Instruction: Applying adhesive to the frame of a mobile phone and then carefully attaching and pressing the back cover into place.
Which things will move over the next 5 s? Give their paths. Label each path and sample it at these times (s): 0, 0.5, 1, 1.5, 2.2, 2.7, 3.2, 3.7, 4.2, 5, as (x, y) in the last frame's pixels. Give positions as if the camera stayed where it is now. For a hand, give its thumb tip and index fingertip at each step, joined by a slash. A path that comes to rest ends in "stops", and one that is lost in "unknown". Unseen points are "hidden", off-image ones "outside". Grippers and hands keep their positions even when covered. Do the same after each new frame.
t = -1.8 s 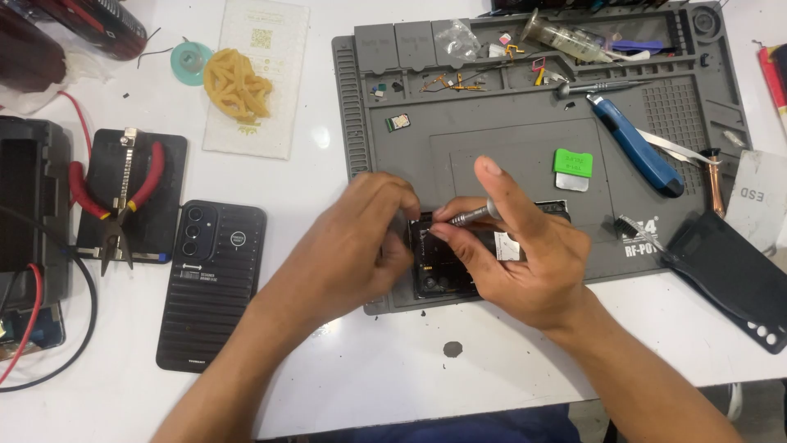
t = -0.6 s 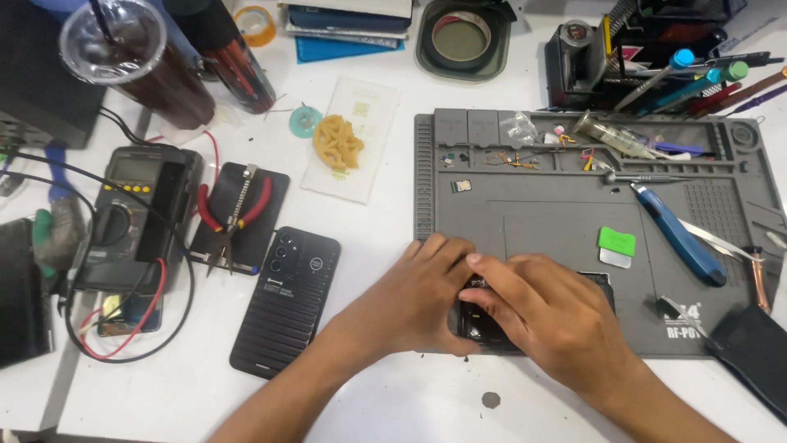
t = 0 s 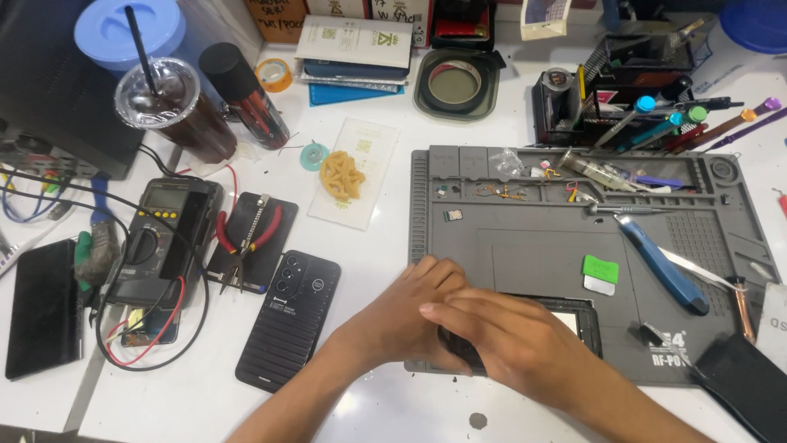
black Infinix phone with exposed back: (523, 335) (527, 333) (528, 334) (528, 334) (526, 333) (519, 333) (513, 323) (519, 331) (518, 364) (511, 361)
silver precision screwdriver: (507, 267) (553, 237) (521, 251) (530, 248) stops
left hand: (471, 370)/(462, 308) (479, 388)/(467, 295) (487, 376)/(463, 307) (514, 390)/(509, 318) (487, 376)/(488, 302) (479, 371)/(487, 316) (489, 357)/(486, 309) (531, 318)/(526, 313) (533, 334)/(517, 317) (536, 339)/(521, 303)
right hand: (459, 319)/(428, 310) (539, 272)/(556, 202) (534, 260)/(521, 236) (568, 375)/(566, 322) (558, 391)/(560, 320) (516, 380)/(526, 312) (550, 343)/(538, 326) (545, 379)/(538, 333) (561, 388)/(562, 366) (558, 386)/(556, 366)

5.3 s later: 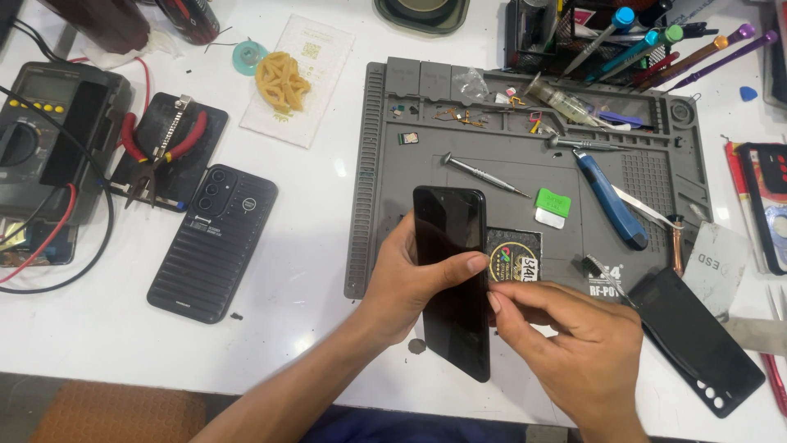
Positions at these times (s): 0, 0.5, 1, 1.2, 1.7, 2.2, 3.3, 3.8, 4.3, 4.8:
black Infinix phone with exposed back: (453, 283) (454, 288) (461, 306) (456, 305) (457, 300) (450, 281) (498, 234) (535, 207) (518, 224) (513, 230)
left hand: (482, 259)/(463, 227) (475, 261)/(465, 231) (478, 276)/(486, 243) (469, 268)/(483, 237) (466, 262)/(475, 236) (460, 257)/(448, 226) (433, 206)/(426, 153) (68, 267)/(63, 251) (99, 242)/(100, 233) (100, 244)/(111, 238)
right hand: (498, 296)/(499, 285) (496, 301)/(498, 293) (636, 251)/(618, 254) (618, 273)/(635, 317) (521, 311)/(517, 285) (485, 297)/(475, 242) (518, 221)/(471, 216) (564, 212)/(504, 198) (566, 238)/(483, 192) (561, 242)/(480, 200)

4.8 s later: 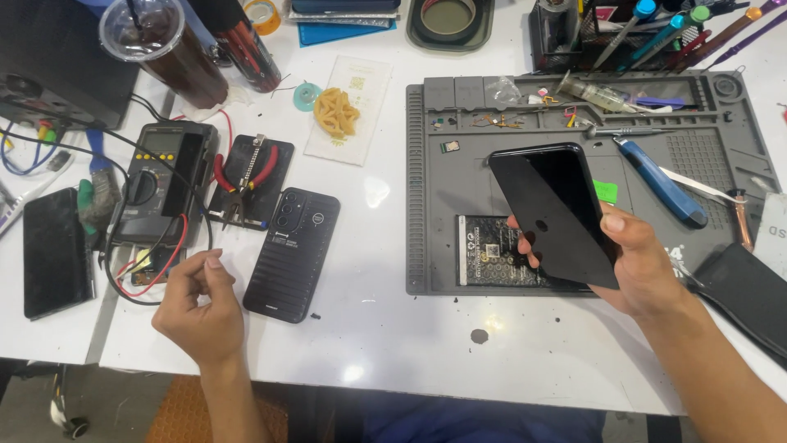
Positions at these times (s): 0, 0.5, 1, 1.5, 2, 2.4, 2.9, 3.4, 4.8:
black Infinix phone with exposed back: (556, 214) (552, 218) (549, 219) (573, 208) (519, 248) (519, 254) (534, 248) (545, 245) (549, 245)
small SIM card tray: (450, 146) (450, 146) (450, 146) (450, 146) (450, 146) (450, 146) (450, 146) (451, 149) (553, 228)
left hand: (206, 261)/(214, 255) (207, 259)/(221, 256) (207, 257)/(221, 256) (206, 257)/(220, 256) (161, 271)/(180, 264) outside/(16, 298) (400, 117)/(404, 115) (450, 158)/(446, 152) (543, 231)/(542, 225)
right hand: (602, 216)/(522, 192) (597, 221)/(519, 192) (591, 223)/(518, 188) (604, 227)/(557, 205) (529, 283)/(529, 208) (524, 284)/(527, 214) (542, 300)/(543, 216) (538, 299)/(557, 216) (589, 226)/(584, 221)

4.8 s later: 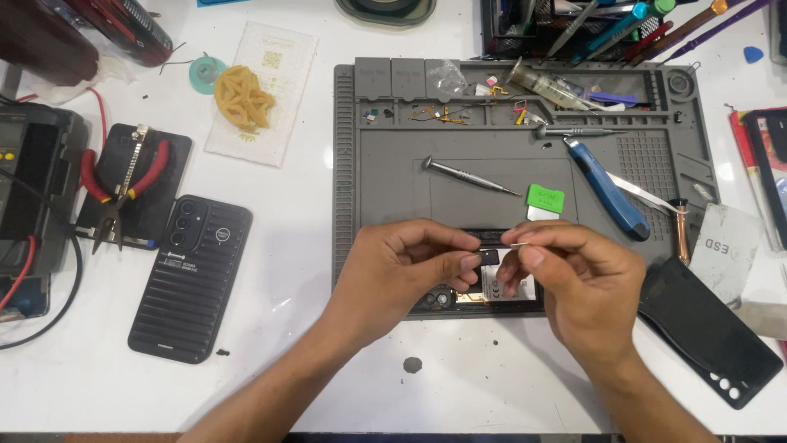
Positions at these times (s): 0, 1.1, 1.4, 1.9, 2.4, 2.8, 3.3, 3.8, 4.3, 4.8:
black Infinix phone with exposed back: (483, 273) (483, 273) (483, 273) (483, 273) (483, 273) (483, 273) (477, 273) (497, 276) (541, 280) (546, 282)
small SIM card tray: (488, 255) (481, 247) (487, 250) (489, 247) (483, 254) (477, 251) (431, 216) (412, 200) (456, 241) (463, 269)
left hand: (476, 262)/(476, 249) (469, 250)/(468, 247) (484, 259)/(478, 255) (492, 269)/(487, 252) (476, 260)/(485, 244) (478, 279)/(478, 258) (431, 222)/(438, 216) (412, 206)/(418, 204) (457, 252)/(459, 245) (453, 265)/(456, 264)
right hand: (526, 253)/(522, 246) (514, 251)/(510, 249) (501, 246)/(497, 245) (497, 245)/(482, 242) (495, 250)/(479, 248) (498, 259)/(478, 253) (458, 328)/(455, 247) (487, 328)/(478, 259) (611, 244)/(517, 264) (603, 248)/(521, 242)

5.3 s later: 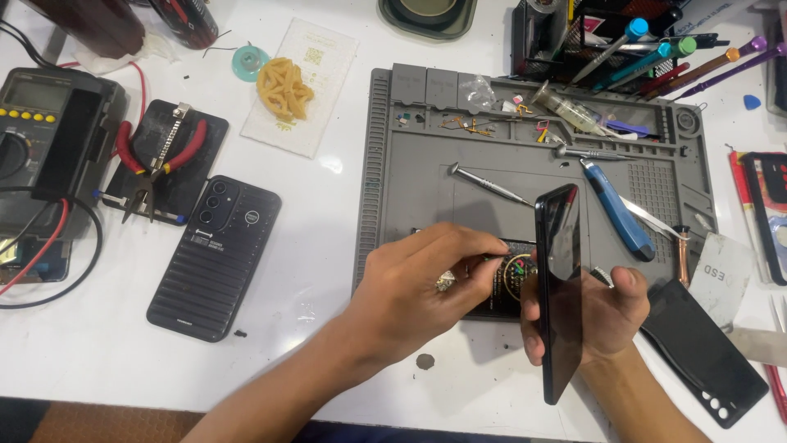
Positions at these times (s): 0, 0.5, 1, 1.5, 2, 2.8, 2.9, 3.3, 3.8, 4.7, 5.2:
black Infinix phone with exposed back: (559, 292) (542, 294) (534, 297) (543, 296) (527, 288) (518, 277) (519, 277) (530, 279) (553, 293) (514, 273) (486, 277)
small SIM card tray: (504, 255) (494, 260) (481, 250) (469, 230) (473, 228) (470, 218) (470, 218) (482, 222) (510, 245) hidden hidden
left hand: (492, 256)/(498, 254) (478, 253)/(489, 252) (461, 244)/(473, 243) (474, 240)/(474, 242) (473, 229)/(483, 235) (476, 222)/(481, 233) (476, 222)/(483, 232) (470, 247)/(499, 214) (496, 248)/(530, 235) (447, 249)/(448, 197) (436, 318)/(430, 233)
right hand: (615, 271)/(534, 271) (598, 274)/(520, 279) (587, 277)/(511, 280) (591, 267)/(512, 274) (575, 282)/(495, 271) (582, 254)/(472, 237) (584, 256)/(471, 238) (591, 254)/(493, 231) (610, 245)/(499, 263) (493, 309)/(499, 229) (458, 322)/(470, 242)

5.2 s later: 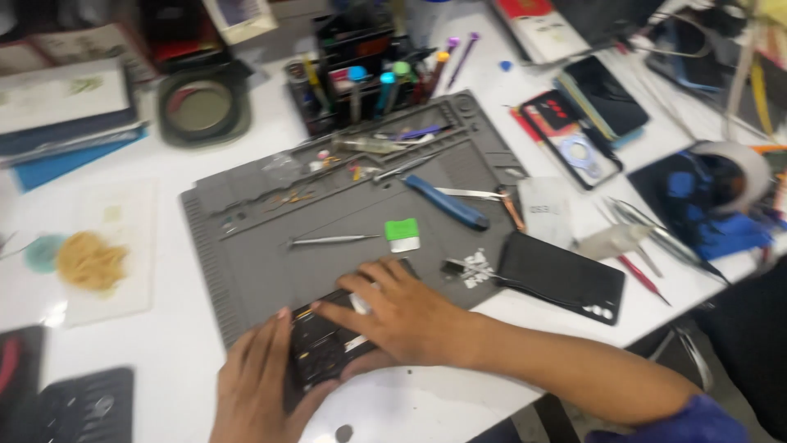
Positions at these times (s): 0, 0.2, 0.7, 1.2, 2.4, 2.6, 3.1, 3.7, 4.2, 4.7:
black Infinix phone with exposed back: (350, 325) (349, 321) (366, 305) (360, 310) (362, 306) (364, 304) (364, 302) (361, 313) (356, 333) (351, 321)
left hand: (337, 382)/(285, 314) (329, 376)/(282, 313) (323, 389)/(284, 337) (315, 415)/(274, 369) (308, 406)/(281, 373) (288, 405)/(278, 386) outside outside outside unknown
right hand: (344, 381)/(319, 305) (345, 372)/(320, 303) (383, 335)/(349, 278) (382, 342)/(342, 285) (385, 336)/(344, 284) (385, 335)/(347, 283) (387, 335)/(346, 283) (380, 346)/(343, 290) (381, 360)/(344, 278) (367, 350)/(341, 282)

